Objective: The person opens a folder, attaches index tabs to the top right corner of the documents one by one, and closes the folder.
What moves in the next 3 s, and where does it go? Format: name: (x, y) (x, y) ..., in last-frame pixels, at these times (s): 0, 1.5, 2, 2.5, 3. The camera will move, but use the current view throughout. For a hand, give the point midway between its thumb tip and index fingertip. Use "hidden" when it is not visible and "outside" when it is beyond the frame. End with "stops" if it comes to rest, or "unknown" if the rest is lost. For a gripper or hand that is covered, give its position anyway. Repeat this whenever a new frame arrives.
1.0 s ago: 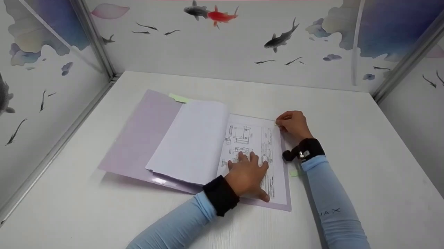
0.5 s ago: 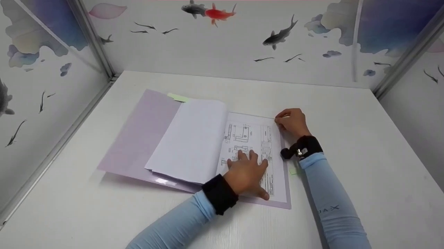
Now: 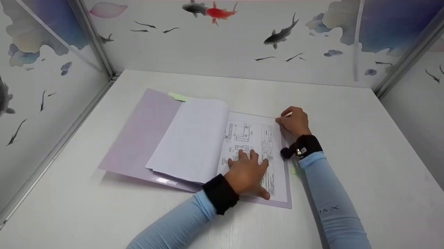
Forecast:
pale green index tab: (285, 116) (285, 117) (289, 124) stops
left hand: (271, 180) (272, 180) (272, 179) (260, 177) (162, 129)
right hand: (281, 119) (284, 120) (282, 134) (277, 154) (277, 154)

